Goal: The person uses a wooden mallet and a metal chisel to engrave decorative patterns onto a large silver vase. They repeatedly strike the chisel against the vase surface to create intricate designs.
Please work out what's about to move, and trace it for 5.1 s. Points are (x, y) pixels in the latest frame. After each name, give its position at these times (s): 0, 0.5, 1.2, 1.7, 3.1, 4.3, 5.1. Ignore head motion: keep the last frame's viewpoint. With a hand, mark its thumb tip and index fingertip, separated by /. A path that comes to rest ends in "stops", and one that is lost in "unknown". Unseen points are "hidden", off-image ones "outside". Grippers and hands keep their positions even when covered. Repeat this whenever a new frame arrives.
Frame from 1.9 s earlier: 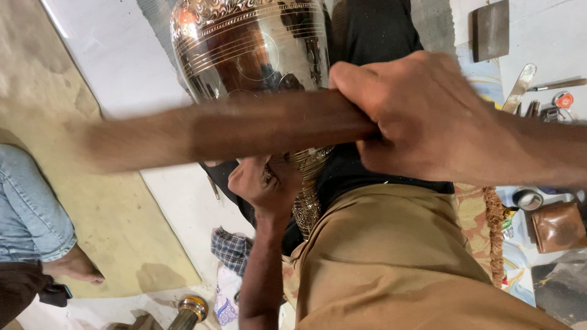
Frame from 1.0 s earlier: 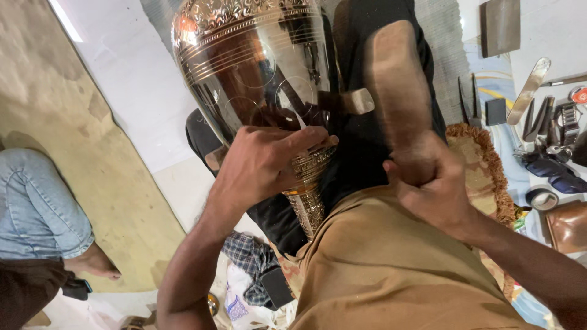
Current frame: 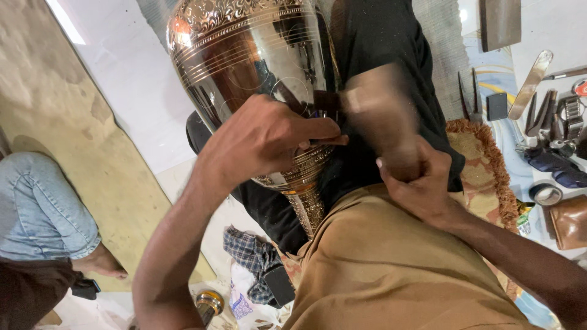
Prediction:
wooden mallet stick: (387, 124) (322, 113) (301, 137) (284, 119) (354, 136) (256, 131) (280, 116)
small metal chisel: (328, 140) hidden hidden hidden (306, 139) hidden hidden
left hand: (294, 145)/(339, 131) (271, 142)/(286, 125) (272, 157)/(276, 179) (270, 155)/(275, 130) (297, 136)/(318, 132) (258, 154)/(261, 146) (269, 147)/(274, 134)
right hand: (384, 159)/(395, 153) (408, 147)/(406, 111) (341, 123)/(330, 102) (388, 128)/(376, 98) (374, 168)/(383, 156) (371, 131)/(343, 92) (380, 124)/(366, 85)

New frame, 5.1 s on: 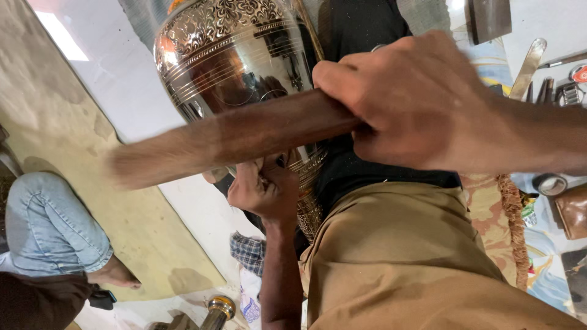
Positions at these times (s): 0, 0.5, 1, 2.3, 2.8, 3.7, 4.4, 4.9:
wooden mallet stick: (266, 128) (308, 114) (364, 115) (281, 110) (272, 128) (328, 107) (289, 94) (271, 97)
small metal chisel: hidden hidden (300, 121) (256, 158) hidden hidden hidden (266, 145)
left hand: (260, 157)/(263, 145) (264, 148)/(279, 135) (271, 131)/(303, 106) (246, 150)/(241, 133) (245, 152)/(252, 158) (269, 157)/(280, 120) (256, 152)/(264, 118) (249, 139)/(245, 125)
right hand: (365, 128)/(347, 92) (398, 135)/(388, 98) (366, 169)/(374, 154) (379, 118)/(370, 76) (334, 131)/(317, 91) (392, 144)/(390, 116) (375, 119)/(377, 98) (347, 130)/(342, 107)

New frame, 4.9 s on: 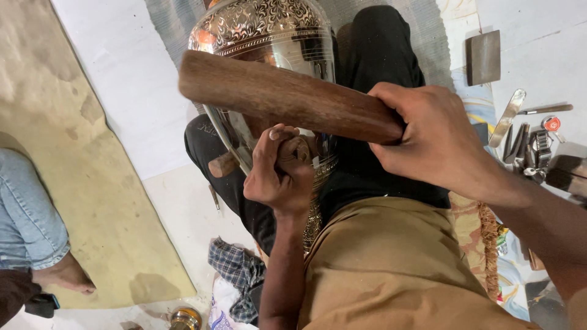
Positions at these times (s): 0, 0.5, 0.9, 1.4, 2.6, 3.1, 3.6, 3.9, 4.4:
wooden mallet stick: (307, 103) (310, 120) (298, 121) (359, 85) (434, 156) (408, 162) (391, 133) (377, 131) (308, 84)
small metal chisel: (292, 147) (284, 142) (279, 140) (271, 135) (327, 153) (327, 164) (322, 149) (306, 142) (273, 126)
left hand: (275, 138)/(276, 124) (282, 144)/(284, 136) (288, 152)/(291, 130) (271, 133)/(276, 134) (312, 142)/(339, 140) (297, 153)/(334, 156) (294, 136)/(325, 136) (270, 141)/(315, 134) (256, 143)/(259, 115)
right hand: (372, 143)/(370, 122) (370, 131)/(359, 93) (385, 132)/(380, 96) (394, 137)/(403, 113) (369, 163)/(376, 163) (377, 166)/(387, 164) (381, 168)/(390, 164) (386, 174)/(394, 165) (395, 130)/(398, 106)

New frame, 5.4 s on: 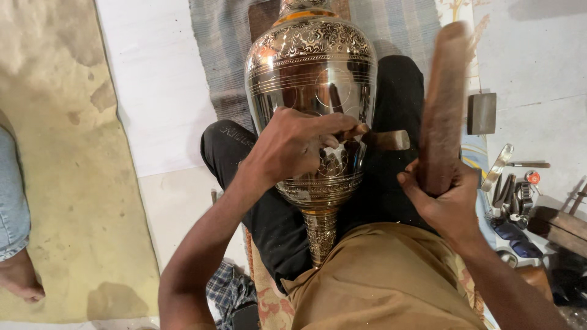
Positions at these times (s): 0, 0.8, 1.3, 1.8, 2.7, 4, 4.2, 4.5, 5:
wooden mallet stick: (444, 115) (393, 165) (411, 143) (351, 82) (373, 116) (425, 160) (419, 130) (371, 121) (306, 111)
small metal chisel: (350, 134) (353, 157) (350, 148) (313, 135) (326, 133) (351, 161) (348, 153) (315, 143) (293, 149)
left hand: (313, 137)/(351, 123) (335, 145)/(355, 147) (318, 147)/(353, 138) (293, 143)/(305, 122) (308, 135)/(329, 122) (311, 155)/(354, 151) (312, 154)/(344, 144) (305, 150)/(321, 137) (286, 152)/(284, 140)
right hand: (400, 177)/(412, 169) (391, 184)/(401, 178) (409, 182)/(418, 173) (427, 148)/(421, 128) (381, 178)/(394, 160) (403, 191)/(416, 185) (410, 176)/(422, 160) (446, 163)/(438, 138) (392, 137)/(395, 111)

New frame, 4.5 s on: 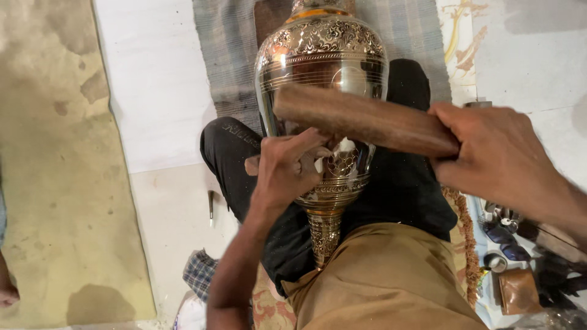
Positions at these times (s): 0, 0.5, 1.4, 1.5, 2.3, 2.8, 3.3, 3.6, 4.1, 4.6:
wooden mallet stick: (376, 124) (319, 110) (389, 115) (369, 139) (402, 148) (321, 111) (301, 118) (321, 81) (356, 129) (416, 143)
small metal chisel: (323, 143) (303, 148) (343, 140) (326, 152) (340, 154) (306, 154) (310, 151) (314, 147) (321, 153) (342, 162)
left hand: (313, 150)/(329, 136) (296, 150)/(295, 138) (312, 163)/(337, 132) (314, 160)/(337, 140) (314, 157)/(341, 144) (296, 154)/(301, 141) (299, 150)/(302, 138) (306, 146)/(309, 134) (312, 163)/(329, 137) (311, 167)/(344, 148)
right hand: (447, 165)/(440, 141) (403, 138)/(406, 113) (409, 165)/(414, 149) (420, 176)/(423, 154) (417, 185)/(429, 176) (408, 141)/(405, 124) (386, 136)/(377, 112) (371, 145)/(372, 131) (407, 162)/(411, 142) (408, 182)/(421, 171)

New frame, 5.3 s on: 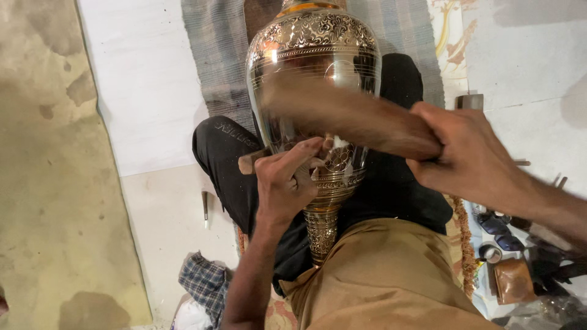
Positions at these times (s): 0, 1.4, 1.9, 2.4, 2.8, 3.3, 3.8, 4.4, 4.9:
wooden mallet stick: (360, 119) (323, 128) (368, 116) (403, 170) (373, 149) (301, 131) (304, 124) (342, 147) (386, 174)
small metal chisel: (324, 148) (305, 159) (323, 148) (349, 171) (319, 170) (306, 159) (312, 155) (330, 165) (343, 172)
left hand: (300, 159)/(317, 140) (300, 153)/(316, 141) (304, 155)/(323, 137) (319, 173)/(347, 160) (309, 168)/(325, 162) (296, 167)/(295, 145) (303, 160)/(306, 143) (301, 169)/(318, 152) (318, 173)/(355, 163)
right hand: (413, 165)/(408, 146) (405, 140)/(396, 121) (406, 161)/(410, 147) (410, 192)/(422, 176) (434, 180)/(430, 150) (389, 143)/(366, 117) (397, 132)/(390, 107) (414, 160)/(402, 132) (415, 219)/(419, 203)

